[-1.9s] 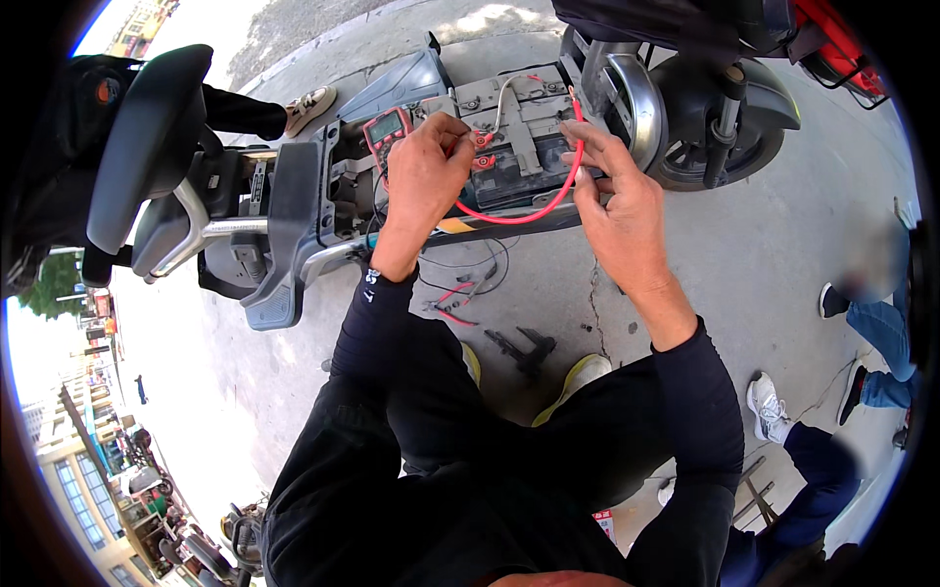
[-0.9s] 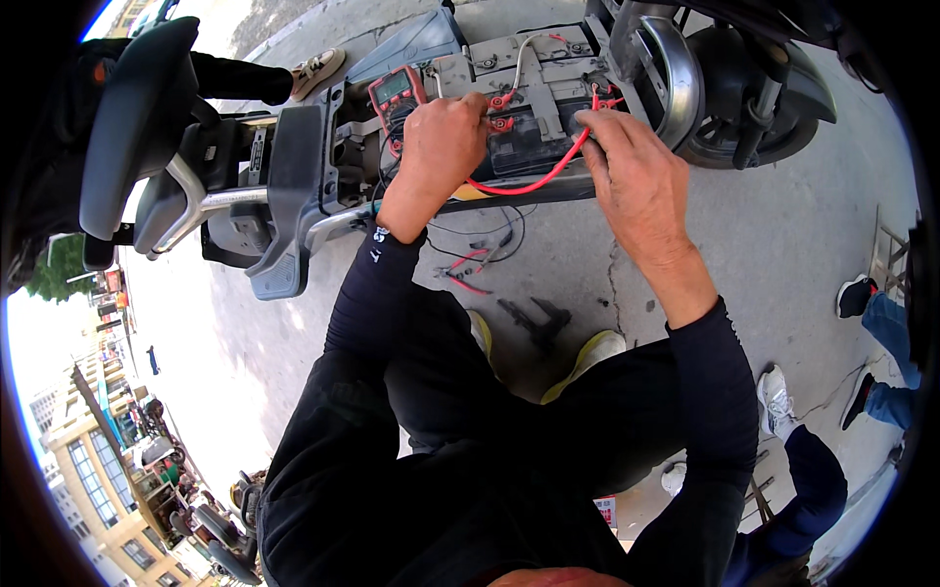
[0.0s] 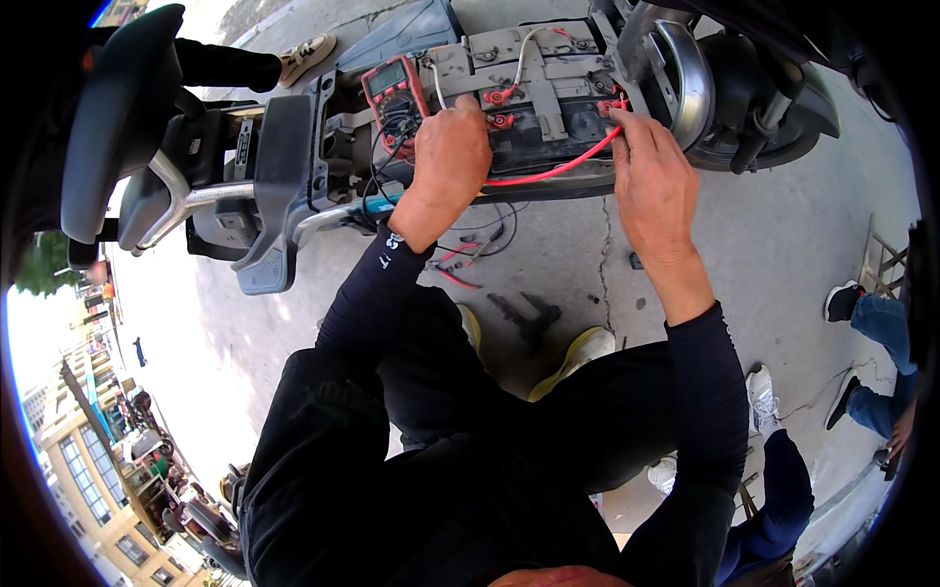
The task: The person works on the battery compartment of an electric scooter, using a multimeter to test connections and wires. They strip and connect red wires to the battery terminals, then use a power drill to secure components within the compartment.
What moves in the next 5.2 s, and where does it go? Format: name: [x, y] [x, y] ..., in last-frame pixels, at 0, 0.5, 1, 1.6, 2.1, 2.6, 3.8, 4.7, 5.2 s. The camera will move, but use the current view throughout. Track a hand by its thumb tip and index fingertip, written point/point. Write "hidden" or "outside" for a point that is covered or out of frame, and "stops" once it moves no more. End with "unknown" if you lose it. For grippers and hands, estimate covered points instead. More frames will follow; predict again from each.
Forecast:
thick red jumper wire: [540, 176] [560, 156] [563, 160] [563, 162] [560, 161] [560, 158] [573, 161] [554, 166] [568, 202]
left hand: [477, 121]/[467, 123] [484, 122]/[481, 124] [486, 126]/[483, 125] [481, 123]/[479, 123] [482, 125]/[479, 123] [483, 124]/[480, 123] [504, 128]/[496, 120] [477, 107]/[472, 108] [486, 124]/[482, 121]
right hand: [618, 136]/[619, 114] [636, 118]/[635, 107] [634, 121]/[630, 107] [633, 122]/[627, 107] [630, 119]/[624, 105] [633, 115]/[627, 102] [638, 119]/[629, 102] [612, 74]/[604, 90] [623, 141]/[633, 121]

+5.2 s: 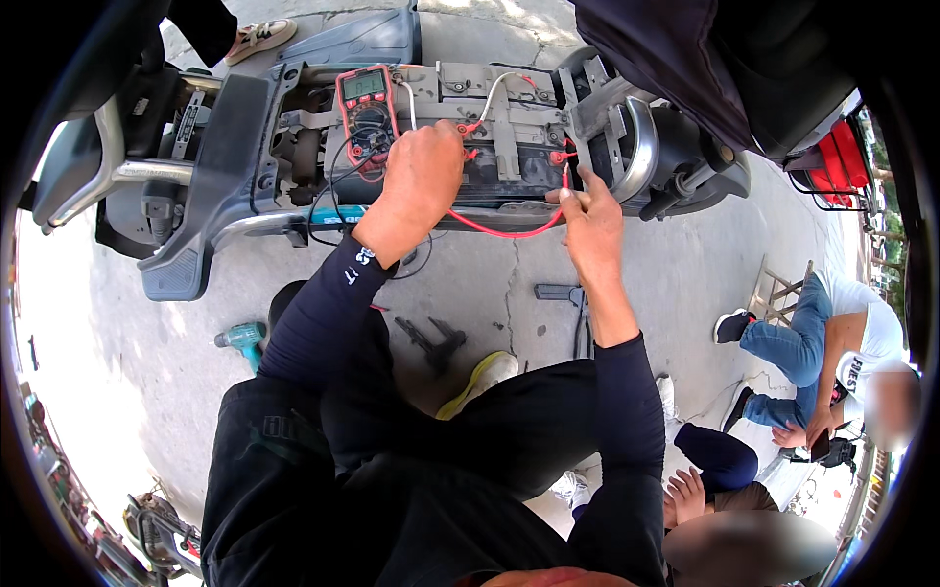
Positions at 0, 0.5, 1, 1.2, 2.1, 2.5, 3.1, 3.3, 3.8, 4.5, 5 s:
thick red jumper wire: [507, 235] [508, 229] [471, 260] [505, 212] [505, 198] [512, 193] [512, 199] [513, 200] [511, 198] [508, 203] [513, 268]
left hand: [443, 151]/[440, 148] [443, 147]/[441, 146] [443, 147]/[441, 146] [442, 147]/[439, 145] [446, 149]/[436, 146] [443, 151]/[440, 146] [440, 155]/[442, 150] [441, 155]/[442, 150] [443, 154]/[442, 150] [443, 152]/[441, 148] [501, 124]/[494, 131]
right hand: [567, 187]/[574, 170] [565, 188]/[559, 150] [528, 204]/[520, 177] [573, 178]/[571, 154] [580, 163]/[582, 156] [583, 164]/[586, 156] [582, 160]/[581, 155] [581, 164]/[581, 158] [578, 163]/[578, 156] [579, 165]/[580, 156] [557, 195]/[560, 177]

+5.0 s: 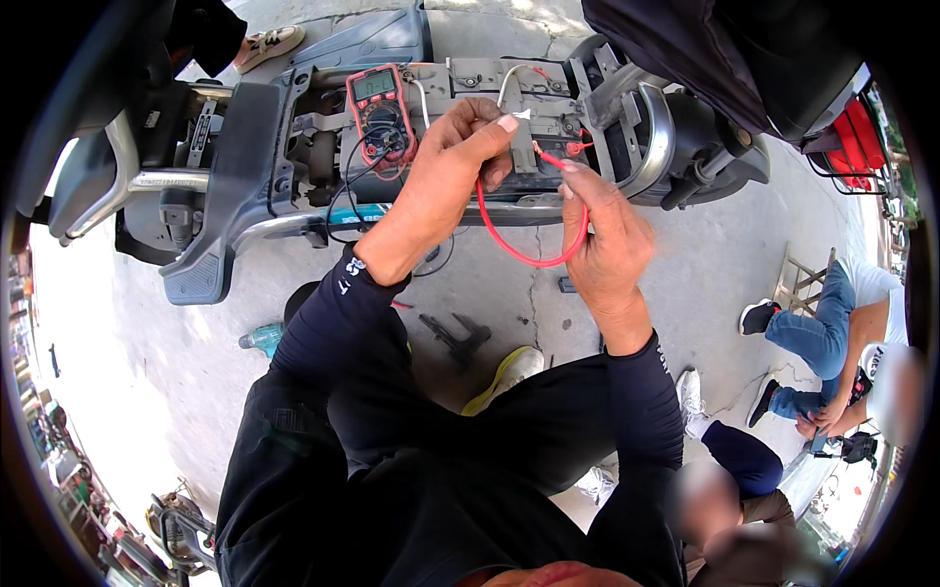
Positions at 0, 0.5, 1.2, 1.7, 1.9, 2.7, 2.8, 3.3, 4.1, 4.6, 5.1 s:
thick red jumper wire: [532, 263] [524, 273] [529, 261] [556, 241] [563, 209] [581, 72] [582, 86] [563, 65] [539, 55] [538, 62] [542, 63]
left hand: [512, 118]/[506, 125] [545, 148]/[533, 166] [516, 122]/[500, 150] [504, 118]/[500, 103] [506, 121]/[523, 101] [485, 114]/[491, 104] [486, 113]/[490, 105] [474, 103]/[466, 90] [470, 99]/[461, 93] [466, 100]/[457, 95] [473, 105]/[463, 97]
right hand: [574, 187]/[575, 169] [564, 189]/[570, 179] [567, 194]/[543, 179] [636, 180]/[631, 153] [644, 173]/[637, 140] [586, 155]/[582, 162] [579, 169]/[582, 169] [585, 155]/[582, 147] [576, 138]/[580, 130] [587, 135]/[590, 130] [600, 134]/[603, 134]

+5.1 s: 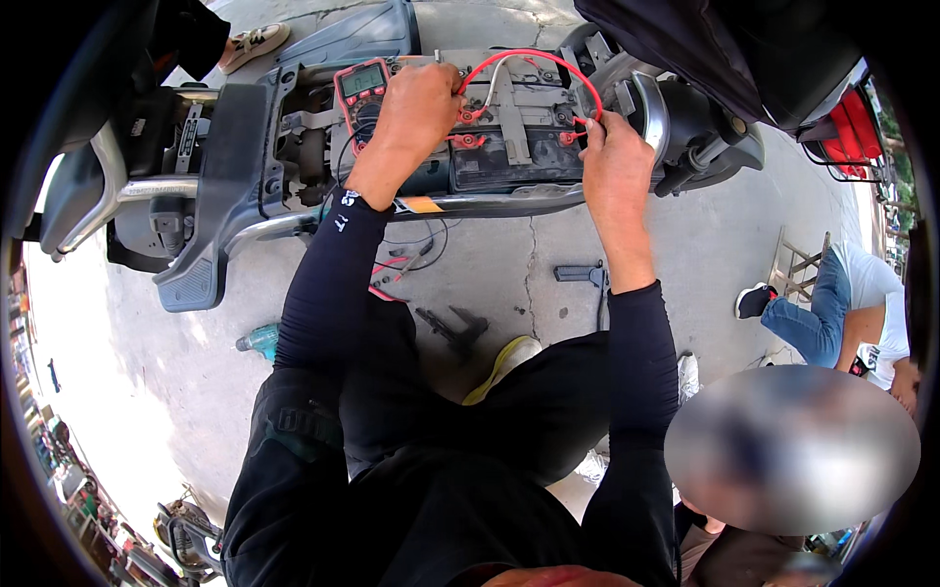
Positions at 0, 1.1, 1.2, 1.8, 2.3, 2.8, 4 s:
thick red jumper wire: [532, 53] [534, 48] [536, 47] [524, 3] [525, 17] [530, 17] [528, 10]
left hand: [462, 98]/[452, 89] [468, 100]/[458, 93] [469, 98]/[459, 91] [463, 45]/[452, 38] [462, 54]/[452, 46] [465, 56]/[457, 49] [470, 57]/[463, 48]
right hand: [592, 123]/[595, 123] [598, 103]/[600, 101] [605, 100]/[610, 92] [569, 83]/[574, 79] [572, 84]/[579, 78] [574, 83]/[577, 81] [575, 66]/[578, 58]

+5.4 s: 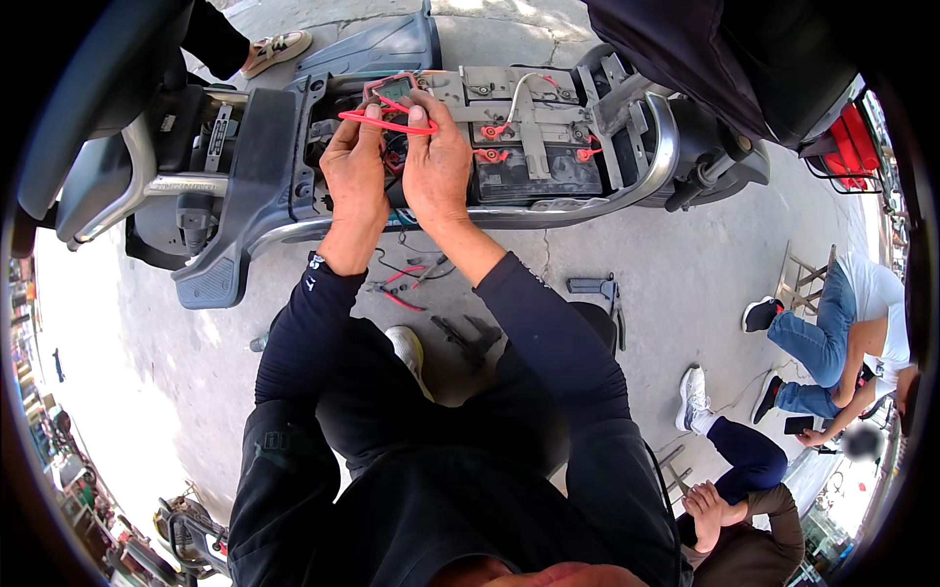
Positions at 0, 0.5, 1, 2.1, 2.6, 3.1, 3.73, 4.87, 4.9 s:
thick red jumper wire: [385, 125] [588, 160] [601, 148] [418, 82] [412, 75] [399, 80] [376, 64] stops
red multimeter: [395, 117] [530, 140] [569, 134] stops
left hand: [373, 110]/[381, 106] [541, 150]/[546, 141] [570, 155]/[574, 167] [386, 137]/[381, 131] [385, 134]/[379, 133] [389, 143]/[386, 134] [411, 144]/[405, 137] stops
right hand: [417, 106]/[417, 97] [579, 152]/[566, 133] [592, 149]/[598, 127] [485, 130]/[492, 124] [479, 132]/[486, 125] [470, 99]/[472, 91] [413, 48]/[424, 45] [407, 50]/[415, 46] [407, 51]/[415, 46]

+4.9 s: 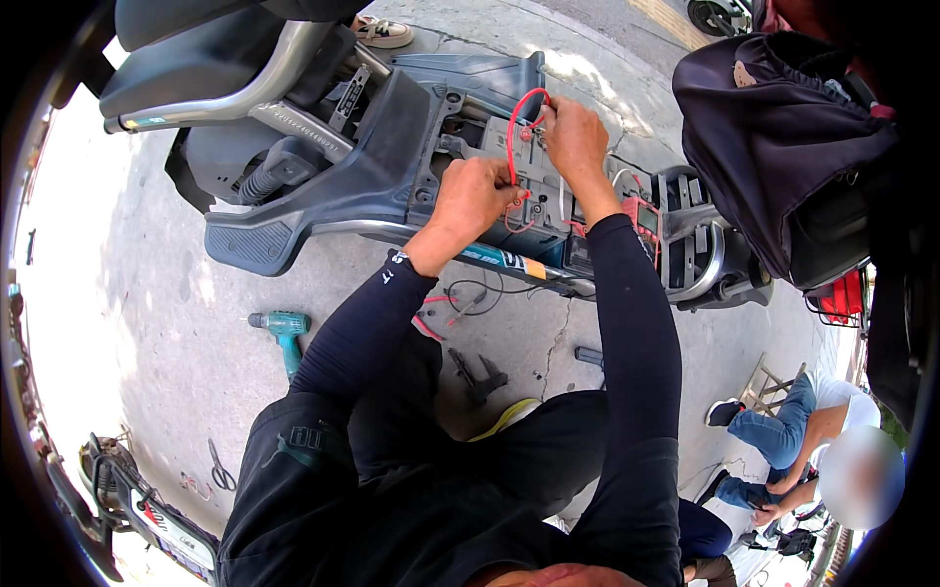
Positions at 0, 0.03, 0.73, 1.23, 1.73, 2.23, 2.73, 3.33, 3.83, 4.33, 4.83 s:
thick red jumper wire: [519, 104] [519, 104] [544, 107] [566, 110] [566, 116] [552, 119] [540, 115] [541, 113] [539, 112] [547, 113] [549, 111]
right hand: [545, 106]/[549, 104] [545, 107]/[548, 104] [586, 108]/[590, 104] [605, 136]/[609, 131] [608, 142]/[612, 138] [584, 129]/[584, 129] [564, 119]/[566, 119] [565, 117]/[568, 119] stops

